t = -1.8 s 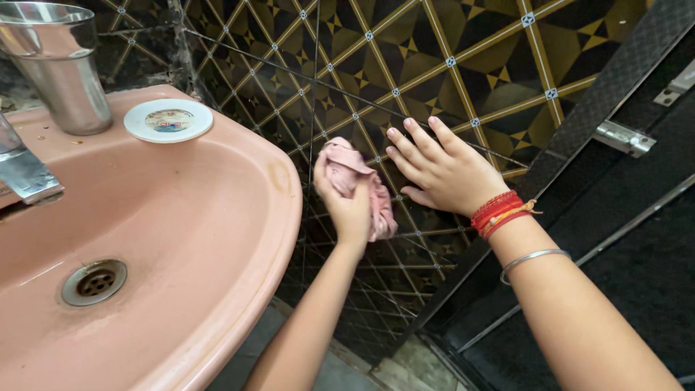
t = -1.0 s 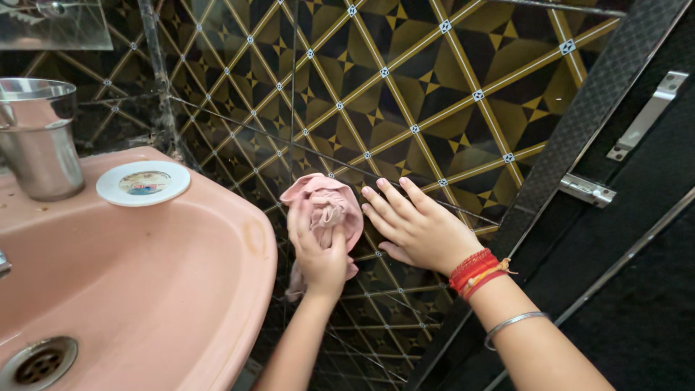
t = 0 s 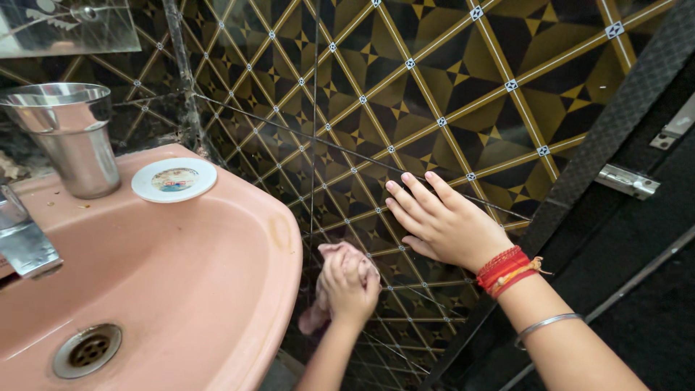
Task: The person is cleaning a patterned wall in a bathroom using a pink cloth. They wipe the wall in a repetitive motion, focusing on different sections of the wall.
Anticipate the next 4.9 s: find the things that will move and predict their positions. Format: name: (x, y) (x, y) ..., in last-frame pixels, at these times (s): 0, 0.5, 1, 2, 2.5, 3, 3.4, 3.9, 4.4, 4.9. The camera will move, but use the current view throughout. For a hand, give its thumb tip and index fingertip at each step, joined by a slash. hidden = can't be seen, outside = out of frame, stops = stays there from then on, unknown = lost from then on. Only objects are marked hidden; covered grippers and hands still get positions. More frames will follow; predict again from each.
pink cloth: (342, 274) (336, 274) (322, 216) (358, 229) (332, 161) (297, 140) (269, 123) (265, 147) (267, 159) (268, 153)
left hand: (371, 268)/(353, 250) (351, 251)/(327, 238) (348, 209)/(328, 200) (384, 234)/(380, 226) (339, 139)/(305, 125) unknown
right hand: (405, 239)/(391, 194) (406, 238)/(381, 195) (404, 236)/(388, 192) (401, 235)/(389, 195) (397, 232)/(388, 192) (394, 229)/(384, 190) (392, 227)/(381, 186) stops

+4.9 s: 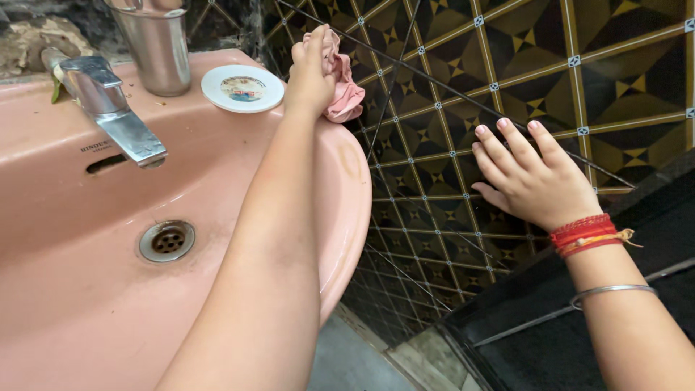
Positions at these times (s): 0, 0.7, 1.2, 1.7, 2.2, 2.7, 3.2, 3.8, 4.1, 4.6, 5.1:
pink cloth: (337, 78) (361, 69) (373, 76) (342, 64) (326, 65) (349, 56) (330, 74) (330, 76) (329, 74) (330, 75) (361, 78)
left hand: (330, 76)/(320, 31) (347, 38)/(315, 12) (382, 62)/(369, 17) (338, 50)/(311, 9) (322, 49)/(293, 15) (354, 52)/(330, 13) (331, 61)/(301, 25) (327, 67)/(299, 29) (326, 67)/(297, 28) (325, 66)/(298, 29) (359, 32)/(315, 19)
right hand: (475, 183)/(478, 140) (473, 182)/(476, 139) (451, 152)/(454, 118) (393, 119)/(370, 68) (387, 120)/(367, 68) (385, 122)/(367, 70) (384, 124)/(367, 72) (388, 125)/(371, 73) (388, 125)/(370, 72) stops

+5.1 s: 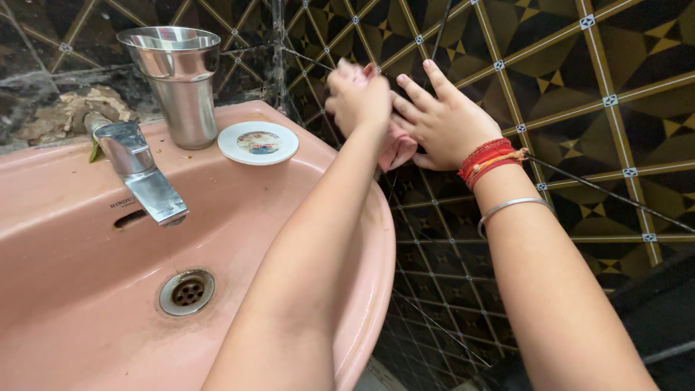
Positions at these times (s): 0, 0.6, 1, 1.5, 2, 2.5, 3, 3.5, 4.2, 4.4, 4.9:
pink cloth: (380, 117) (342, 119) (374, 79) (370, 68) (363, 66) (355, 65) (361, 66) (363, 61) (369, 60) stops
left hand: (377, 78)/(336, 69) (340, 99)/(312, 70) (377, 57)/(352, 24) (381, 59)/(352, 17) (374, 60)/(340, 26) (362, 63)/(335, 43) (392, 65)/(340, 33) (393, 64)/(340, 34) (397, 66)/(349, 30) (396, 65)/(349, 29) (388, 64)/(347, 24)
right hand: (408, 158)/(389, 107) (410, 156)/(392, 107) (410, 156)/(394, 108) (409, 154)/(392, 107) (405, 156)/(391, 109) (406, 157)/(390, 110) (404, 161)/(391, 112) (408, 161)/(397, 111) (416, 161)/(405, 109) stops

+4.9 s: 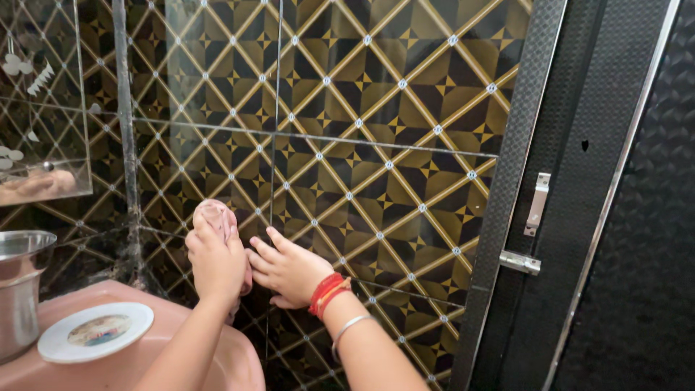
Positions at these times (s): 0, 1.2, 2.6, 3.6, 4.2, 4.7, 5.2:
pink cloth: (219, 234) (310, 140) (314, 177) (315, 180) (307, 180) (301, 207) (335, 236)
left hand: (237, 234)/(196, 212) (316, 155)/(306, 115) (308, 201)/(325, 164) (310, 197)/(322, 162) (305, 189)/(295, 161) (304, 226)/(310, 199) (343, 249)/(362, 236)
right hand: (276, 306)/(254, 265) (347, 171)/(348, 112) (365, 169)/(375, 140) unknown

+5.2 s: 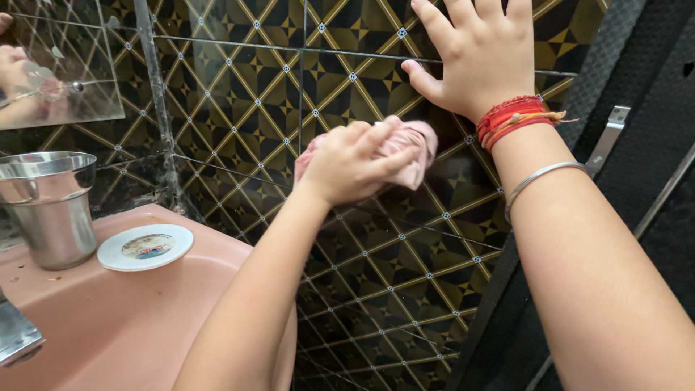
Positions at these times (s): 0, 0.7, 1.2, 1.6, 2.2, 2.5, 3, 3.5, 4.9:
pink cloth: (380, 152) (288, 137) (372, 187) (364, 142) (298, 137) (343, 167) (262, 164) (350, 134) (351, 134)
left hand: (388, 167)/(413, 151) (303, 139)/(289, 100) (400, 191)/(424, 195) (361, 148)/(385, 126) (308, 134)/(284, 93) (358, 167)/(381, 154) (268, 145)/(245, 113) (353, 140)/(356, 99) (355, 144)/(372, 99)
right hand: (421, 67)/(433, 14) (424, 65)/(442, 27) (418, 75)/(439, 18) (420, 75)/(434, 19) (423, 73)/(433, 17) (424, 73)/(434, 17) (416, 70)/(430, 14) (417, 71)/(434, 18) (426, 74)/(434, 24)

